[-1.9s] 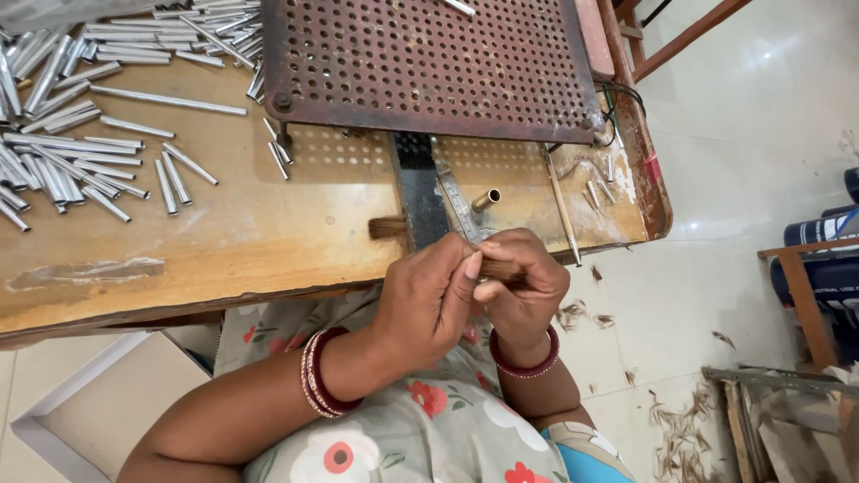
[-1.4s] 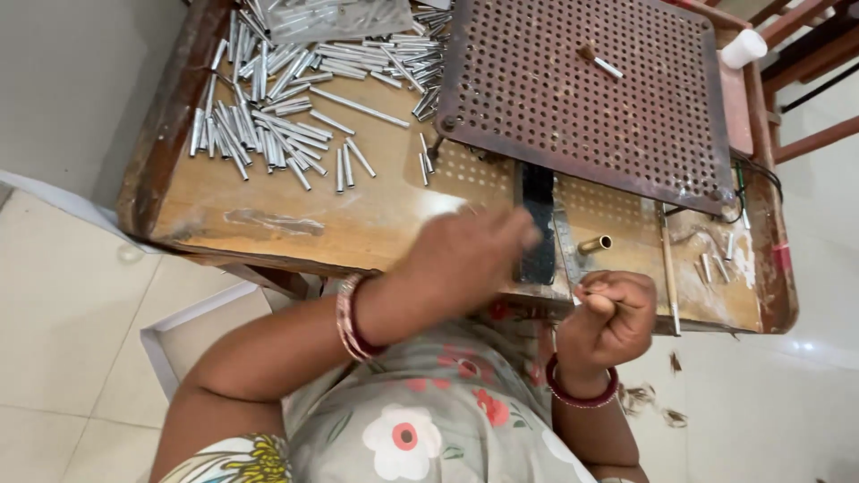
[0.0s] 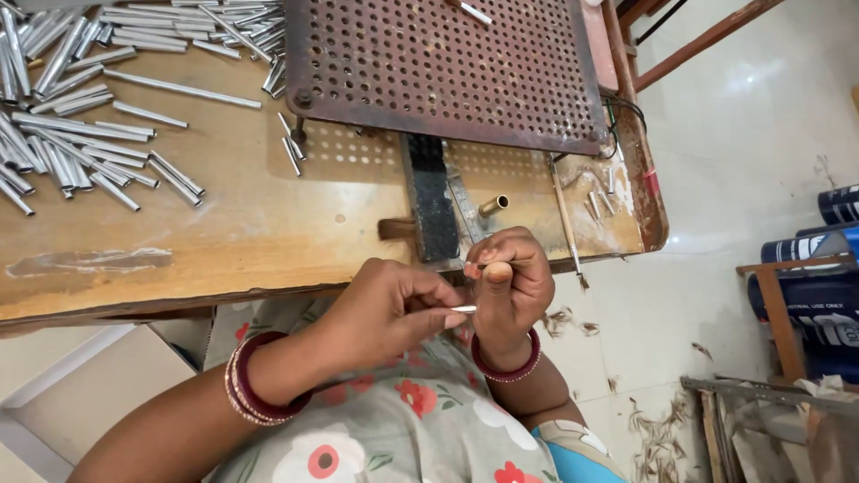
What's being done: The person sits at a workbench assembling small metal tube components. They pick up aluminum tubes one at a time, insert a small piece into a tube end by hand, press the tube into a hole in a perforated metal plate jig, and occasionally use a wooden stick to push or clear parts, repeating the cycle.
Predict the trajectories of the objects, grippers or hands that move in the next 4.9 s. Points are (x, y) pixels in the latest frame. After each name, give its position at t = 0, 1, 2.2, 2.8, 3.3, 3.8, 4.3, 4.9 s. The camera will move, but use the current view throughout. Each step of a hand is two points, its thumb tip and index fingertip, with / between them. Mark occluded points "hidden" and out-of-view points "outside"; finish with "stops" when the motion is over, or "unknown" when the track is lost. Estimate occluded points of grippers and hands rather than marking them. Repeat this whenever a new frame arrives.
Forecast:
short aluminum tube (brush ferrule): (462, 310) (451, 280) (454, 287) (429, 257) (378, 222) (394, 227) (398, 234) (456, 291)
small tuft of brown brush bristles: (483, 267) hidden hidden hidden hidden hidden (374, 221) hidden
thin wooden stick: (566, 221) (566, 221) (566, 221) (566, 221) (565, 195) (469, 271) (538, 240) (529, 258)
left hand: (453, 317)/(454, 316) (427, 279)/(435, 261) (444, 291)/(444, 273) (428, 264)/(434, 250) (375, 229)/(379, 219) (390, 235)/(394, 222) (402, 246)/(404, 234) (443, 287)/(442, 270)
right hand: (497, 270)/(491, 258) (458, 287)/(471, 268) (484, 352)/(504, 257) (441, 278)/(453, 265) (564, 216)/(574, 214) (474, 282)/(489, 266) (516, 242)/(525, 232) (453, 301)/(459, 279)

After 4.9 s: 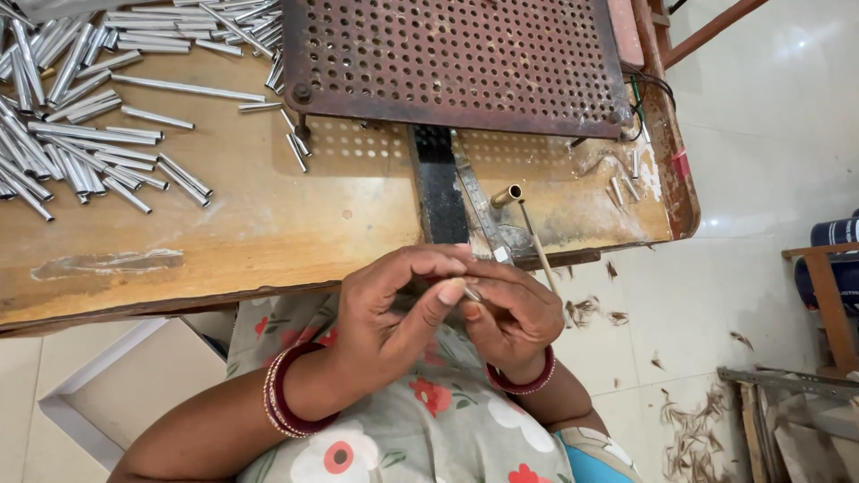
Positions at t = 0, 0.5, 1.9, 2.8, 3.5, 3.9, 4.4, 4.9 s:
short aluminum tube (brush ferrule): (468, 291) (449, 302) (456, 300) (446, 300) (517, 286) (519, 281) (513, 304) (491, 310)
small tuft of brown brush bristles: hidden hidden hidden (438, 285) (509, 267) (511, 266) (501, 283) hidden
left hand: (453, 288)/(453, 270) (431, 271)/(432, 281) (440, 280)/(448, 272) (456, 312)/(460, 303) (457, 329)/(464, 306) (455, 318)/(461, 303) (497, 306)/(499, 278) (487, 296)/(485, 299)
right hand: (465, 301)/(472, 278) (454, 315)/(466, 298) (460, 315)/(464, 290) (453, 315)/(463, 305) (525, 298)/(525, 288) (529, 300)/(523, 288) (501, 312)/(529, 313) (479, 307)/(504, 316)

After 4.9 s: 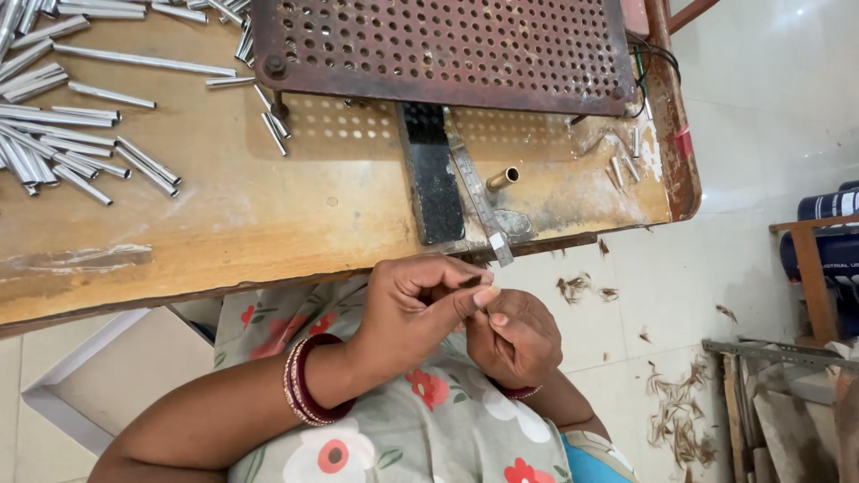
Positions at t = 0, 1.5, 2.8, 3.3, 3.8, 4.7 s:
short aluminum tube (brush ferrule): (486, 309) hidden hidden hidden outside outside
large bundle of brown bristles: hidden outside outside outside (384, 212) (368, 297)
clear plastic wrapper band: hidden outside hidden hidden (341, 263) (349, 321)
left hand: (482, 292)/(479, 294) (335, 190)/(318, 153) (317, 193)/(303, 169) (274, 190)/(262, 167) (413, 261)/(397, 159) (392, 326)/(393, 216)
right hand: (474, 302)/(500, 312) outside outside outside (409, 253)/(418, 170) (393, 312)/(364, 305)

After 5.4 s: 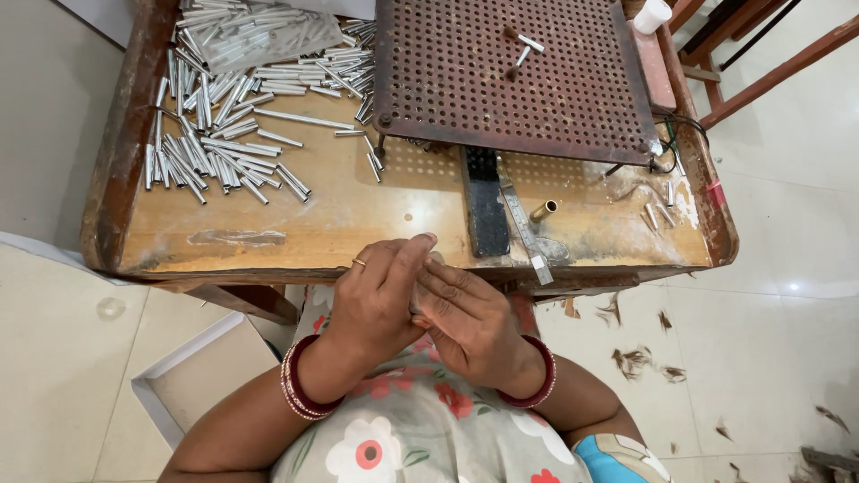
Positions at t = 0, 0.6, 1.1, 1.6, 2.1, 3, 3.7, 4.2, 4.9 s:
large bundle of brown bristles: (421, 288) (416, 262) (389, 253) (294, 196) (246, 203) (257, 204) (410, 214) (482, 219) (459, 209)
clear plastic wrapper band: (419, 311) (427, 271) (418, 251) (581, 402) stops
left hand: (442, 293)/(424, 233) (421, 266)/(413, 211) (424, 270)/(396, 197) (350, 204)/(287, 138) (296, 204)/(236, 150) (310, 208)/(254, 150) (461, 233)/(470, 183) (461, 244)/(485, 145) (452, 242)/(438, 143)
right hand: (424, 308)/(414, 279) (427, 279)/(429, 273) (422, 275)/(423, 270) (591, 311)/(602, 270) (378, 204)/(407, 153) (405, 224)/(420, 133) (536, 261)/(576, 193) (476, 249)/(497, 175) (475, 232)/(460, 196)

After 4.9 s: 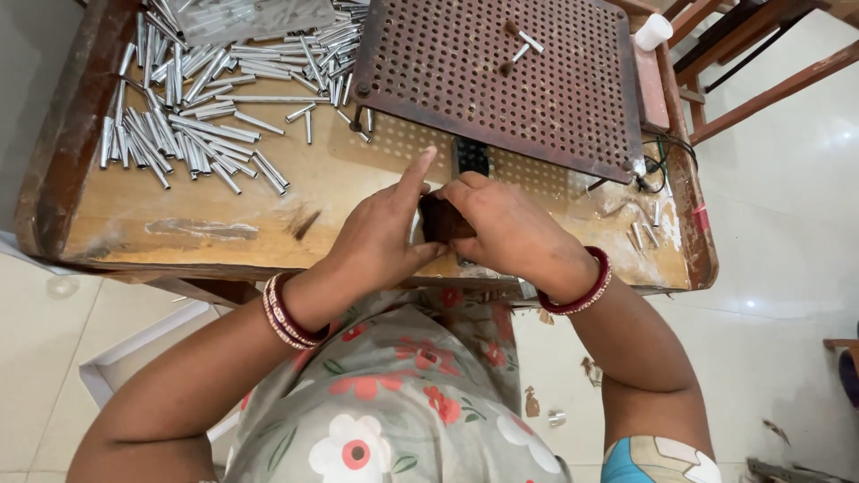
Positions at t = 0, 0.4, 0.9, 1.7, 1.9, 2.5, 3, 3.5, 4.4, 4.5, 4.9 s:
large bundle of brown bristles: (444, 219) (445, 220) (447, 197) (445, 214) stops
left hand: (434, 251)/(427, 145) (438, 236)/(437, 199) (440, 259)/(428, 166) (432, 146)/(421, 122) (428, 150)/(428, 125) (376, 225)/(353, 173) (280, 273)/(271, 256) (203, 370)/(198, 359) (242, 157)/(226, 168) (235, 159)/(214, 168) (205, 173)/(190, 176)
right hand: (459, 243)/(446, 203) (451, 235)/(442, 205) (460, 172)/(456, 138) (457, 187)/(441, 154) (485, 241)/(481, 203) (511, 276)/(530, 256) (570, 288)/(586, 277) (615, 269)/(631, 251) (625, 208)/(687, 193) (624, 206)/(686, 193) (643, 224)/(696, 213)

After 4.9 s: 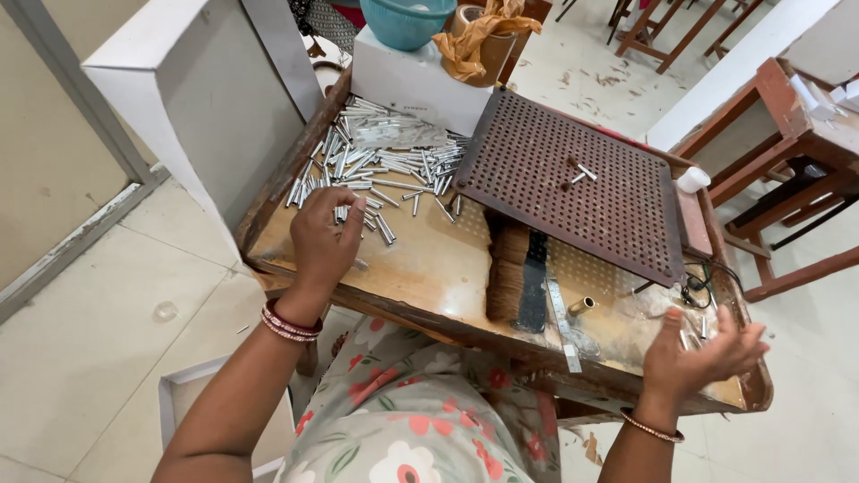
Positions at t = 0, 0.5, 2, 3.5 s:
left hand: (362, 200)/(351, 202) (207, 253)/(221, 243) unknown
right hand: (671, 313)/(722, 314) (745, 389)/(722, 366) (717, 374)/(724, 365) (666, 362)/(674, 367)

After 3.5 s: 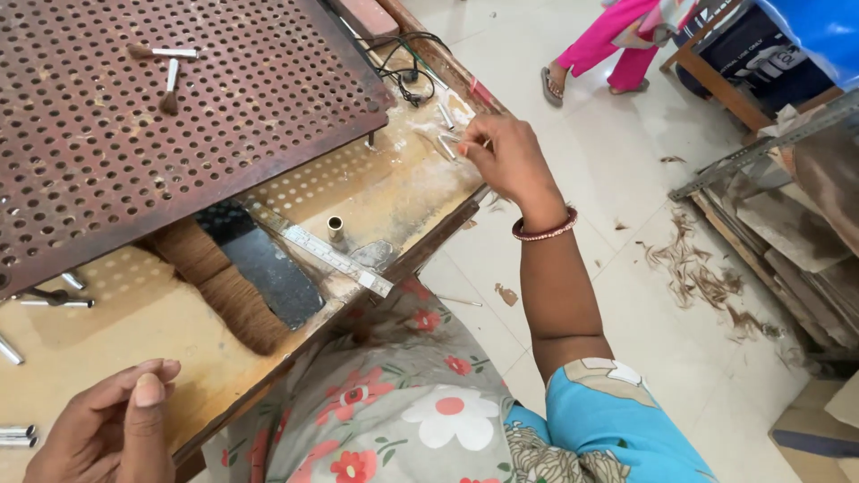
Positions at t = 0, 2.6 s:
right hand: (461, 143)/(469, 142) (464, 90)/(442, 81)

